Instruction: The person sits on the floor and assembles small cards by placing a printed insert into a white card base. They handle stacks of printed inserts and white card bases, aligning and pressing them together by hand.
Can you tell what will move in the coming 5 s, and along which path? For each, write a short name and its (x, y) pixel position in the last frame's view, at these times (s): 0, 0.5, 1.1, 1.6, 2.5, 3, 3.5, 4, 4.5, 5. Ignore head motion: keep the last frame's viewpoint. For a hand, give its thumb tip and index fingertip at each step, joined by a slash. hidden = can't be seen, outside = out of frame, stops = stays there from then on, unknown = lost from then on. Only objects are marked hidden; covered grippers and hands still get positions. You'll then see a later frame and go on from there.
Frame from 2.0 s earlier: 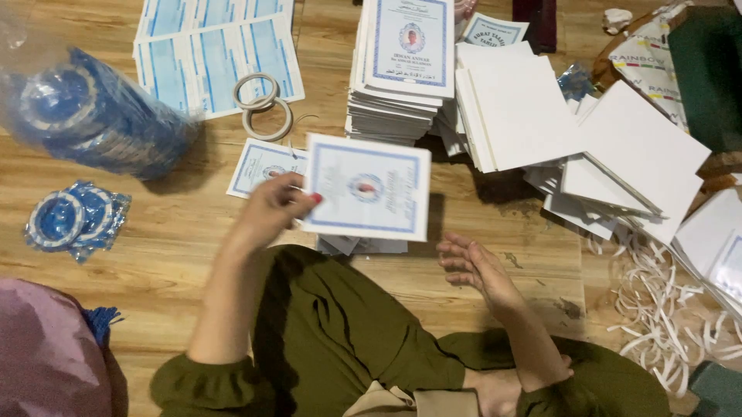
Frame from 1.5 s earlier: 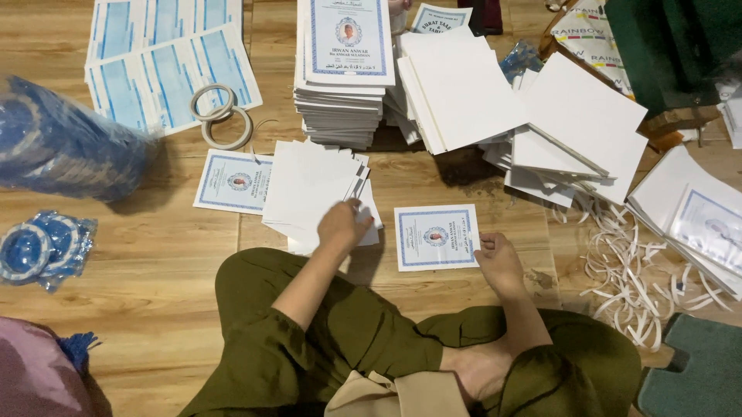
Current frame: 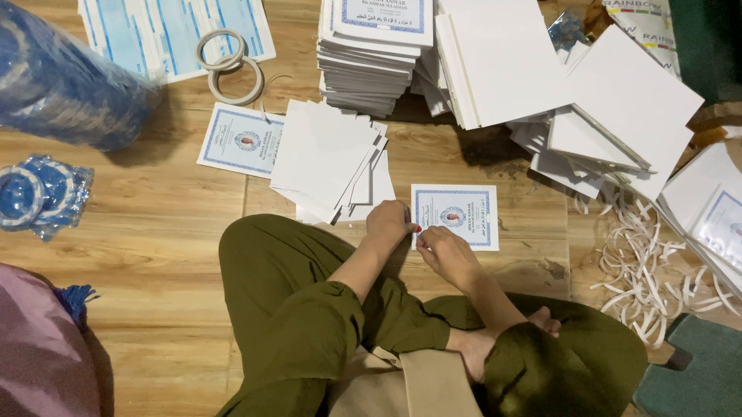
white tape backing strip: hidden hidden (615, 253) (604, 242) (584, 229) (605, 232) (495, 235) (457, 252) hidden hidden
left hand: (414, 227)/(405, 224) (413, 226)/(405, 223) (416, 232)/(404, 225) (417, 247)/(404, 226) (408, 247)/(405, 227) (413, 246)/(405, 223) (446, 223)/(457, 181) (461, 263)/(465, 236) (421, 240)/(425, 232) (475, 270)/(493, 253)
right hand: (423, 251)/(425, 246) (420, 249)/(422, 243) (636, 282)/(645, 278) (611, 254)/(620, 241) (590, 252)/(598, 224) (598, 250)/(608, 251) (510, 259)/(522, 244) (481, 251)/(478, 247) (416, 299)/(412, 274) (498, 233)/(478, 214)

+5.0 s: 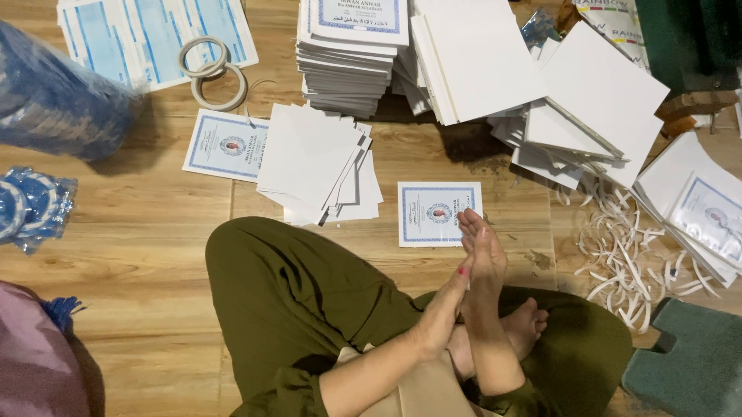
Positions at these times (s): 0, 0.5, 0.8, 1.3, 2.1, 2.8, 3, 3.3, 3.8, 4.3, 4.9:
left hand: (464, 267)/(481, 250) (438, 254)/(466, 233) (436, 247)/(471, 246) (443, 258)/(454, 239) (392, 213)/(438, 207) (371, 196)/(448, 190) (407, 212)/(482, 222) (410, 221)/(469, 222) (387, 171)/(429, 179) (392, 212)/(392, 210) (397, 228)/(390, 227)
right hand: (485, 230)/(466, 212) (479, 226)/(475, 205) (510, 216)/(491, 225) (482, 230)/(462, 223) (422, 249)/(413, 210) (414, 298)/(414, 223) (395, 304)/(388, 229) (415, 267)/(420, 210) (518, 230)/(534, 226) (622, 238)/(631, 232) (406, 248)/(408, 248)

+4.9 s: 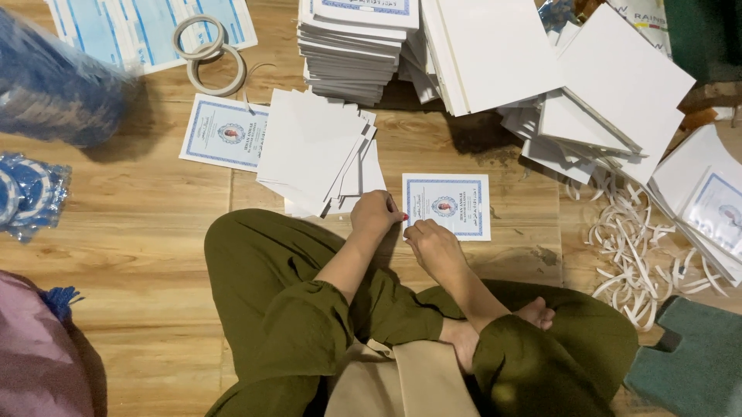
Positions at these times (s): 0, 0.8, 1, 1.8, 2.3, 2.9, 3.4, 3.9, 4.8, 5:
blue-bordered printed insert: (446, 207) (446, 208) (445, 209) (444, 207) (446, 208) (463, 214) (463, 214) (463, 214) hidden hidden
blank white card sheet: (307, 141) (307, 141) (307, 141) (307, 141) (307, 141) (307, 141) (314, 145) (409, 193) (457, 205) (454, 204)
left hand: (401, 218)/(393, 217) (401, 217)/(394, 216) (400, 215)/(394, 215) (401, 217)/(395, 214) (404, 219)/(396, 214) (395, 193)/(383, 197) (317, 178)/(270, 151) (360, 170)/(360, 164) (408, 215)/(406, 212) (406, 207)/(403, 204)
right hand: (409, 239)/(411, 238) (410, 237)/(413, 235) (410, 235)/(412, 232) (410, 238)/(416, 231) (499, 236)/(502, 228) (659, 246)/(667, 263) (566, 251)/(579, 243) (492, 222)/(482, 205) (498, 215)/(499, 211) (493, 217)/(498, 214)

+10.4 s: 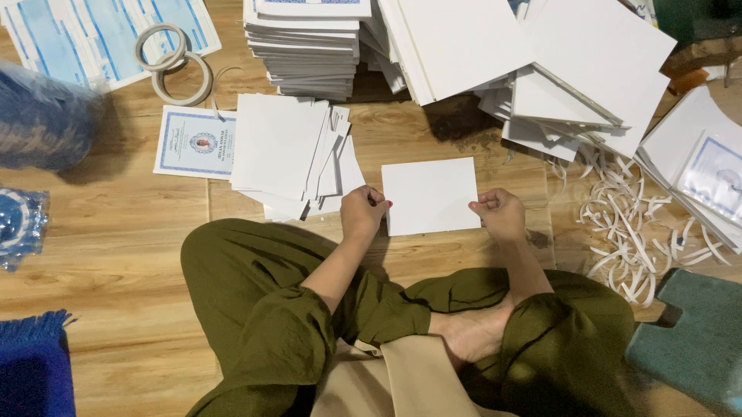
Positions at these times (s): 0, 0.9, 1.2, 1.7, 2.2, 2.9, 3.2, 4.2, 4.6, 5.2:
blue-bordered printed insert: (199, 142) (199, 142) (199, 142) (199, 142) (199, 142) (199, 142) (199, 142) (199, 142) (203, 146) (163, 151)
blank white card sheet: (431, 196) (431, 197) (431, 197) (428, 196) (429, 196) (435, 192) (442, 198) (476, 48) (480, 41) (480, 41)
left hand: (384, 205)/(381, 204) (383, 206)/(380, 205) (383, 206)/(381, 205) (414, 224)/(415, 200) (411, 232)/(410, 199) (402, 222)/(385, 199) (398, 226)/(389, 205) (277, 168)/(239, 149) (212, 173)/(164, 160) (130, 167)/(93, 151)
right hand: (474, 204)/(482, 202) (473, 206)/(481, 204) (473, 205)/(481, 204) (469, 204)/(478, 199) (454, 229)/(466, 224) (475, 205)/(484, 206) (477, 211)/(487, 202) (525, 97)/(517, 124) (495, 215)/(486, 217) (474, 223)/(469, 222)

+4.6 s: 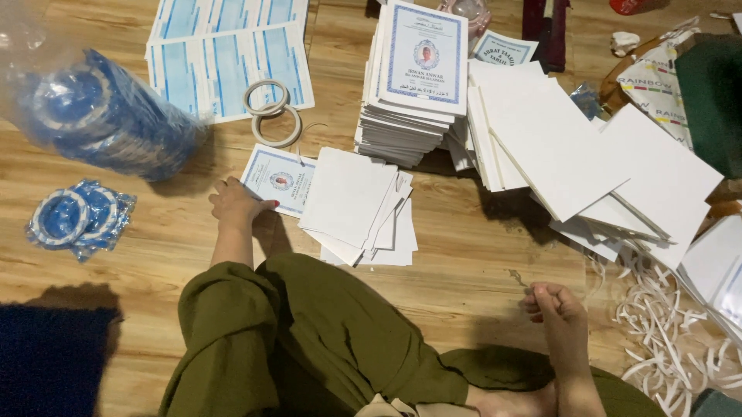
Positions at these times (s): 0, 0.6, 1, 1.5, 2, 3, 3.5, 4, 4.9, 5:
blue-bordered printed insert: (279, 182) (251, 182) (405, 224) (475, 257) stops
left hand: (276, 205)/(236, 186) (215, 191)/(186, 171) (356, 236)/(349, 217) (408, 243)/(405, 233) (435, 267)/(423, 265) (429, 264)/(423, 260) stops
right hand: (541, 291)/(530, 290) (518, 294)/(511, 292) (487, 263)/(471, 258) (490, 278)/(496, 266) (443, 291)/(444, 286) (443, 284)/(444, 282) (442, 281)/(444, 279) (466, 298)/(470, 294) (458, 292)/(456, 286) (449, 294)/(450, 290)

